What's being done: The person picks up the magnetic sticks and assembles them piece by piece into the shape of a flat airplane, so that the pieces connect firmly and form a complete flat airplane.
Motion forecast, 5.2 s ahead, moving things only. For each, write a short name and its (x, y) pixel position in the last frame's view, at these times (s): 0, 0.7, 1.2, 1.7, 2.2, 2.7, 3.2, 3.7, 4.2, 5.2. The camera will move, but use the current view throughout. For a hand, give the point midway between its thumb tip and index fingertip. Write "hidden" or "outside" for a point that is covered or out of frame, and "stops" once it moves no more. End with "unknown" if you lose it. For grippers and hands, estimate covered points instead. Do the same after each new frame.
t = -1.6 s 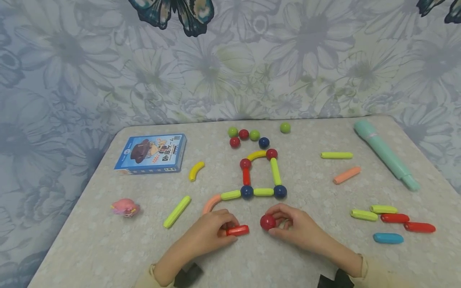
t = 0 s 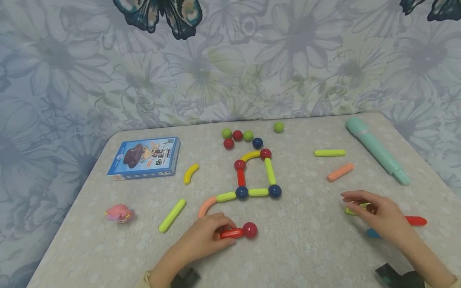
short red magnetic stick: (230, 234) (231, 233) (231, 233) (231, 233) (231, 231) (231, 230) (231, 228) (230, 227) (231, 224) (226, 228)
red magnetic ball: (250, 230) (250, 230) (250, 230) (250, 230) (250, 229) (249, 227) (248, 225) (248, 224) (248, 221) (244, 226)
short lime magnetic stick: (356, 210) (356, 210) (351, 210) (301, 224) (257, 256) (253, 248) (251, 247) stops
green magnetic ball: (278, 127) (278, 127) (278, 127) (278, 127) (278, 127) (278, 127) (278, 127) (278, 127) (278, 127) (287, 133)
left hand: (230, 236) (231, 235) (230, 234) (237, 229) (242, 229) (242, 228) (241, 226) (240, 224) (241, 222) (212, 214)
right hand: (332, 198) (364, 213) (341, 213) (293, 221) (250, 251) (246, 246) (245, 243) (262, 237) (321, 188) (282, 136)

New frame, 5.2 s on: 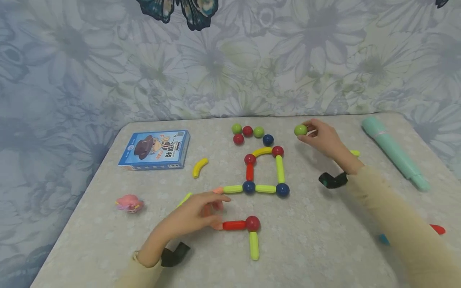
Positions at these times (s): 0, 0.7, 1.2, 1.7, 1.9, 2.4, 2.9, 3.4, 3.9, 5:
short lime magnetic stick: (254, 246) (254, 245) (255, 241) (256, 242) (256, 242) (255, 244) (258, 241) stops
green magnetic ball: (300, 130) (278, 256) (266, 267) (260, 265) (259, 265) (259, 267) (263, 262) stops
left hand: (220, 210) (251, 240) (251, 239) (251, 237) (240, 220) (208, 191) (211, 192) (215, 190) (248, 247) (259, 263)
right hand: (295, 133) (271, 255) (257, 269) (254, 267) (256, 263) (236, 223) (234, 222) (240, 217) (281, 145) (379, 188)

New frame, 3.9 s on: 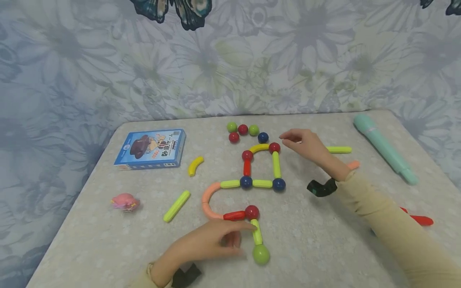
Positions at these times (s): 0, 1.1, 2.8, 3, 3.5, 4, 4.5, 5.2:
curved yellow magnetic stick: (194, 165) (194, 165) (196, 166) (197, 167) (223, 151) (291, 224) (285, 246) (281, 263)
left hand: (245, 241) (255, 257) stops
right hand: (276, 142) (371, 182) (191, 166) (194, 167) (218, 155) (280, 229) (276, 249) (270, 269)

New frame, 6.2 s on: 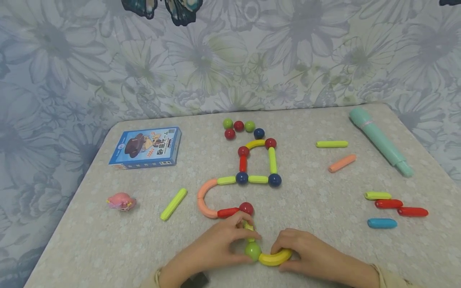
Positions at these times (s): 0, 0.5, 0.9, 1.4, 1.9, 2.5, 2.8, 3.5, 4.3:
short lime magnetic stick: (249, 230) (249, 230) (249, 230) (249, 230) (250, 220) stops
green magnetic ball: (252, 251) (250, 251) (250, 251) (251, 250) (252, 245) stops
curved yellow magnetic stick: (275, 259) (274, 258) (275, 259) (275, 259) (276, 251) stops
long lime magnetic stick: (332, 144) (332, 144) (332, 144) (332, 144) (332, 144) (332, 145) (330, 146) (332, 153) (337, 153)
left hand: (252, 251) (257, 260) (257, 259) (257, 258) (258, 252) stops
right hand: (268, 264) (268, 262) (269, 213) (264, 179) (263, 173) (323, 143) (323, 147) (316, 147) (256, 126)

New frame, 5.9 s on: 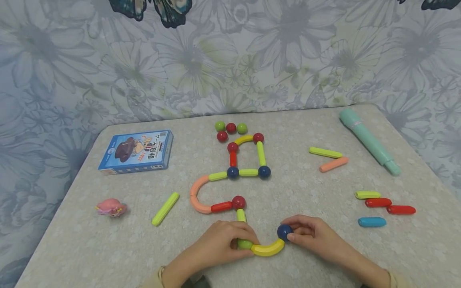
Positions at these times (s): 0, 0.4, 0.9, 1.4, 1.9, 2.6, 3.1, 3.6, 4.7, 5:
long peach magnetic stick: (334, 164) (334, 164) (334, 164) (334, 164) (334, 164) (334, 164) (334, 164) (332, 168) (283, 208) (281, 209)
left hand: (251, 249) (251, 250) (272, 242) (272, 241) (271, 239) (269, 245) (269, 246) (269, 246) (268, 254) (268, 254)
right hand: (278, 228) (277, 226) (278, 225) (280, 227) (280, 225) (278, 231) (309, 182) (319, 172) (274, 199) (271, 201)

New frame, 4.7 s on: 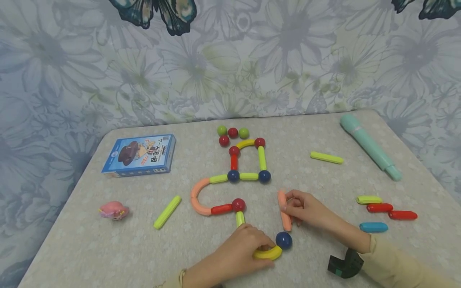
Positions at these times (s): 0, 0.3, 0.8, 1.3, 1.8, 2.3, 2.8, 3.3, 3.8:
long peach magnetic stick: (285, 210) (283, 212) (280, 213) (278, 215) stops
green magnetic ball: (243, 134) (243, 134) (243, 134) (243, 134) (243, 134) (243, 134) (243, 134) (243, 134) (270, 136)
left hand: (269, 257) (270, 258) (270, 257) (270, 259) (277, 244) (280, 244) (280, 242) stops
right hand: (275, 203) (272, 204) (270, 205) (266, 205) (268, 206) (271, 195) (252, 124) (237, 134) (266, 137)

